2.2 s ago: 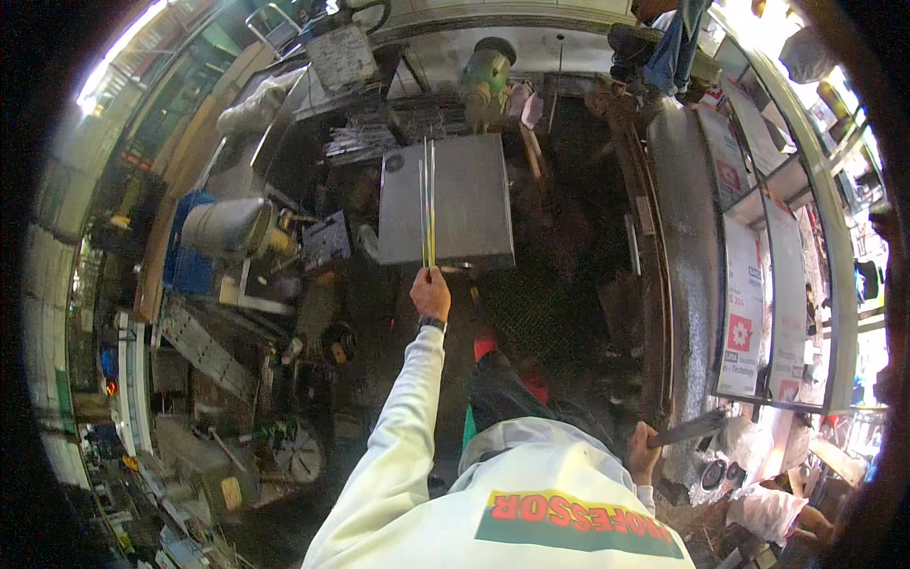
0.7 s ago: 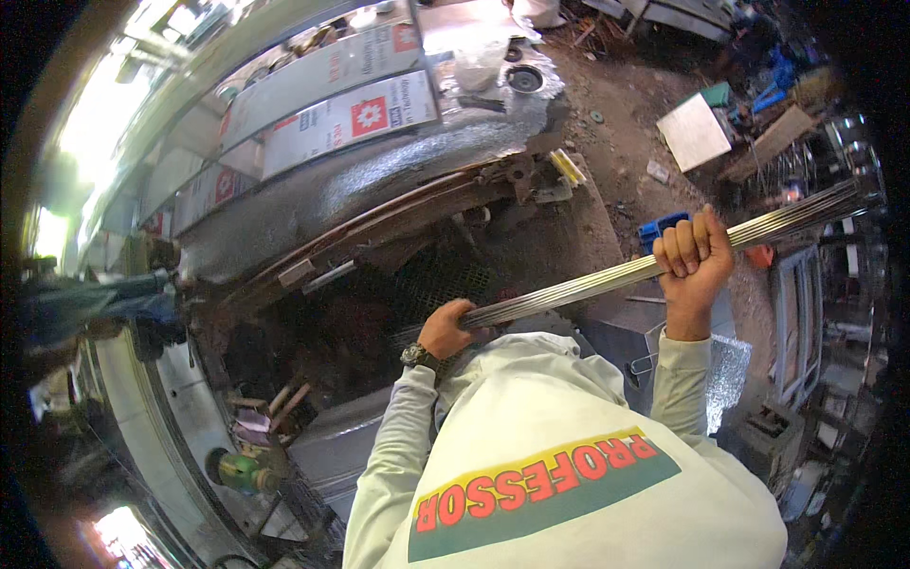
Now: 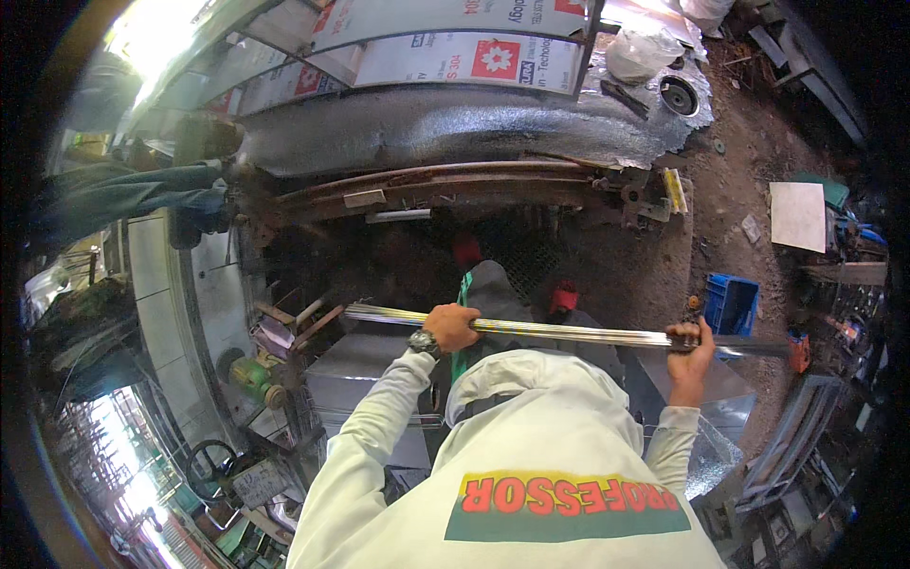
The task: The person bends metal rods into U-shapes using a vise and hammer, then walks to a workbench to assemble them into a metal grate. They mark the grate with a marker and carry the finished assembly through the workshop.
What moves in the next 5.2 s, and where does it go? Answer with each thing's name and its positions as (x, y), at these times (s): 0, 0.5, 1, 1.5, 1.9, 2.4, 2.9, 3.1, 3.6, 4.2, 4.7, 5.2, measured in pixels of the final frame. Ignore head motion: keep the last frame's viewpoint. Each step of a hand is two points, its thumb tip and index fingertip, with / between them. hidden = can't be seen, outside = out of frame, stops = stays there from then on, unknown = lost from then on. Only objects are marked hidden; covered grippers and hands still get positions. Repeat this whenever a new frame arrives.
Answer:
bundle of thin steel rods: (555, 331) (472, 246) (447, 199) (450, 203) (459, 200) stops
single thin steel rod: hidden hidden hidden hidden hidden (427, 171) (447, 190) (466, 197) (587, 205) (697, 221) (701, 231) (709, 214)
left hand: (478, 332)/(476, 322) (366, 250)/(368, 239) (365, 196)/(368, 186) (370, 195)/(374, 188) (366, 193)/(370, 186) (364, 191)/(368, 186) (357, 194)/(357, 192) (365, 202)/(363, 202) (532, 202)/(536, 197) (636, 188)/(636, 182) (619, 217)/(614, 217) (591, 210)/(588, 215)
right hand: (704, 317)/(698, 335) (535, 197)/(530, 202) (501, 168)/(508, 175) (504, 172)/(508, 184) (510, 181)/(521, 181) (465, 165)/(463, 157) (465, 189)/(476, 186) (509, 196)/(522, 194) (647, 218)/(645, 211) (732, 251)/(732, 251) (734, 240)/(735, 243) (720, 215)/(720, 217)

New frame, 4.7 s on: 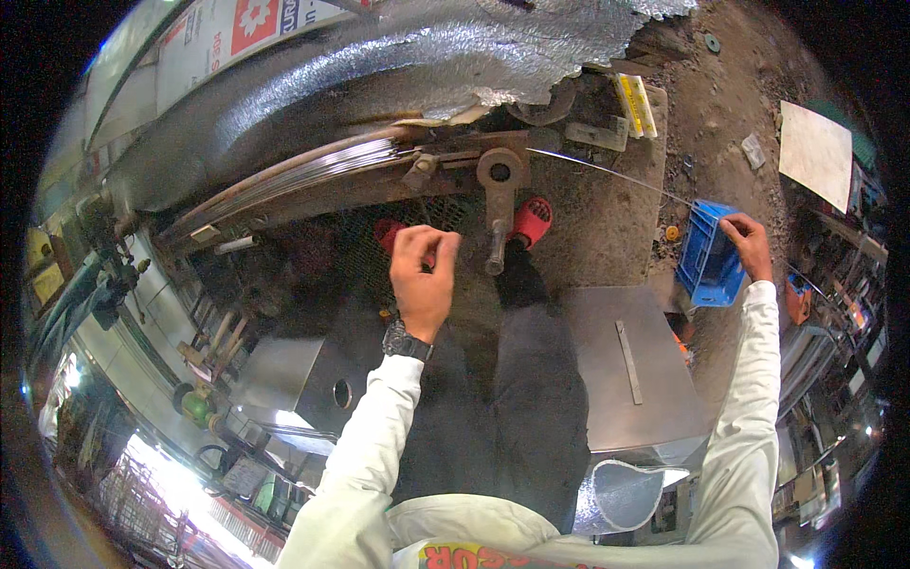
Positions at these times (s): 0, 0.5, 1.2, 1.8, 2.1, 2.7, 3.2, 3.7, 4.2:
single thin steel rod: (668, 193) (683, 171) (691, 198) (687, 181) (688, 170) (661, 184) (666, 158) (668, 158) (675, 153)
rusty bender crank handle: (496, 246) (496, 246) (473, 135) (471, 134) (475, 133) (539, 144) (542, 137) stops
left hand: (454, 237)/(446, 237) (425, 210)/(430, 210) (503, 120)/(489, 113) (502, 125)/(493, 114) (504, 122)/(495, 113) (562, 133)/(539, 115) (478, 225)/(463, 211) (466, 217)/(461, 213) (498, 181)/(481, 181)
right hand: (723, 222)/(724, 222) (703, 178)/(705, 177) (727, 214)/(729, 212) (717, 192)/(718, 193) (719, 178)/(722, 177) (688, 194)/(692, 195) (704, 163)/(710, 165) (697, 162)/(703, 164) (709, 155)/(713, 151)

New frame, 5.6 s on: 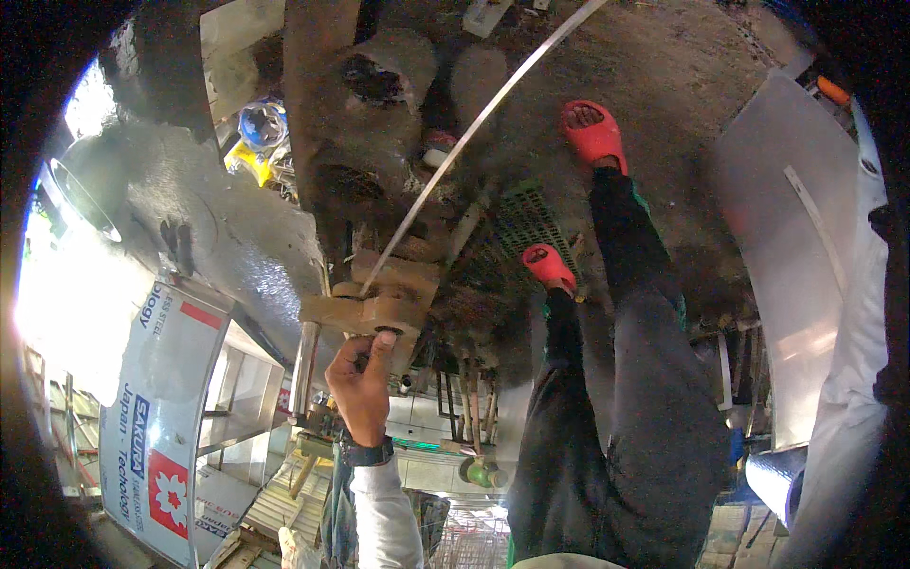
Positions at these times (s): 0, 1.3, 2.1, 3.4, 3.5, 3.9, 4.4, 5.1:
single thin steel rod: (491, 107) (541, 145) (461, 121) hidden hidden hidden hidden hidden
left hand: (389, 334)/(386, 341) (402, 338)/(391, 334) (416, 311)/(398, 307) (384, 330)/(372, 348) (384, 330)/(372, 348) (383, 325)/(369, 351) stops
right hand: (569, 118)/(574, 106) (539, 29)/(519, 15) outside outside outside unknown

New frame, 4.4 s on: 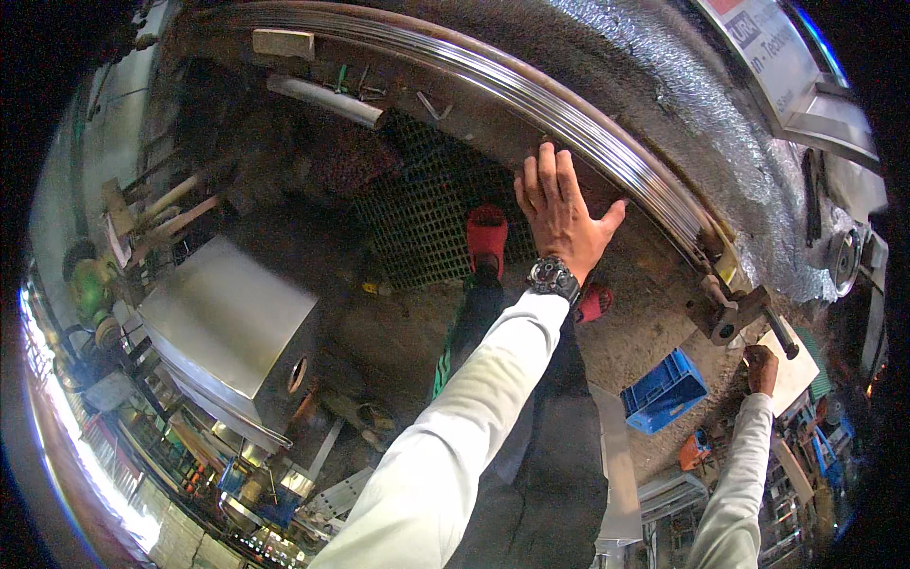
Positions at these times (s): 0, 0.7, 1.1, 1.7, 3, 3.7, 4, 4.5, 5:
single thin steel rod: hidden hidden hidden hidden (733, 331) (729, 334) (744, 350) stops
left hand: (615, 203)/(563, 148) (624, 208)/(570, 153) (629, 210)/(580, 156) (631, 213)/(581, 159) (621, 205)/(557, 149) (608, 202)/(544, 144) (592, 192)/(601, 143) (583, 184)/(620, 144) (588, 194)/(623, 144)
right hand: (749, 353)/(747, 350) (749, 347)/(752, 348) (747, 350)/(754, 349) (745, 351)/(752, 349) (742, 350)/(742, 343) (734, 348)/(740, 335) (753, 350)/(764, 343) (695, 284)/(687, 306) (685, 286)/(696, 306)

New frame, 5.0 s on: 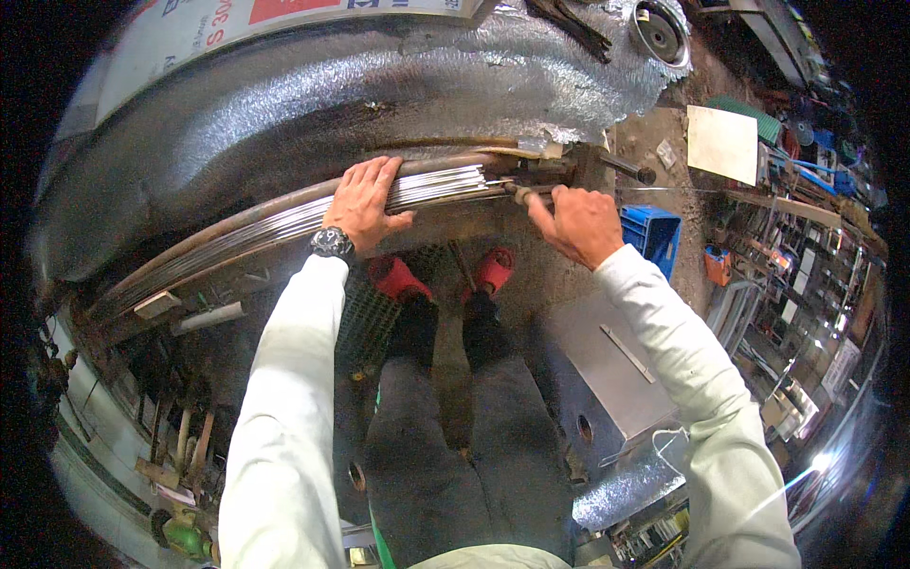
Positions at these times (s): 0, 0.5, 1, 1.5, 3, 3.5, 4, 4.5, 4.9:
single thin steel rod: (647, 189) (647, 189) (647, 189) (647, 189) (647, 189) (572, 236) (511, 217) (472, 220) (452, 204)
rusty bender crank handle: (627, 168) (627, 168) (627, 168) (627, 168) (638, 167) (639, 224) (602, 265) (592, 268) (583, 267)
left hand: (406, 213)/(396, 157) (402, 211)/(393, 155) (403, 213)/(393, 156) (403, 213)/(393, 156) (379, 207)/(376, 152) (381, 203)/(378, 150) (403, 195)/(393, 145) (399, 203)/(394, 151) (406, 206)/(400, 153)
right hand: (533, 204)/(561, 206) (529, 198)/(551, 222) (524, 201)/(563, 218) (528, 209)/(560, 205) (644, 141)/(635, 166) (671, 211)/(656, 230) (642, 260)/(619, 271) (627, 266)/(602, 287) (623, 267)/(601, 285)

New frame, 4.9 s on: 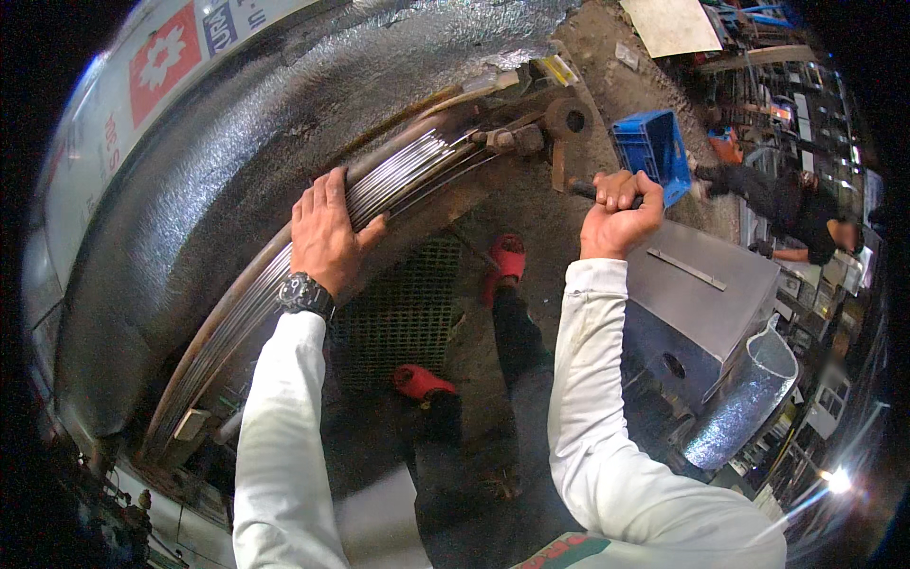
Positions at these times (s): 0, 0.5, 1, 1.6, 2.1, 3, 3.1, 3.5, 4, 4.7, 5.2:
single thin steel rod: (427, 192) (435, 197) (444, 204) (448, 214) hidden hidden hidden hidden hidden (415, 235) hidden
rusty bender crank handle: (600, 193) (586, 197) (606, 187) (607, 167) (615, 141) (570, 205) (575, 202) (575, 182) (605, 176) (608, 180) (597, 192)
left hand: (376, 218)/(340, 167) (349, 234)/(319, 185) (334, 244)/(308, 193) (324, 261)/(302, 206) (302, 247)/(280, 216) (338, 251)/(308, 200) (338, 253)/(307, 202) (343, 255)/(317, 210) (363, 255)/(326, 201) (378, 224)/(336, 174) (377, 231)/(334, 181)
right hand: (645, 174)/(630, 204) (610, 183)/(593, 219) (612, 173)/(609, 211) (610, 140)/(597, 171) (620, 116)/(610, 119) (576, 189)/(565, 192) (576, 176)/(566, 183) (570, 164)/(566, 176) (590, 160)/(590, 173) (597, 159)/(590, 177) (626, 163)/(621, 207)

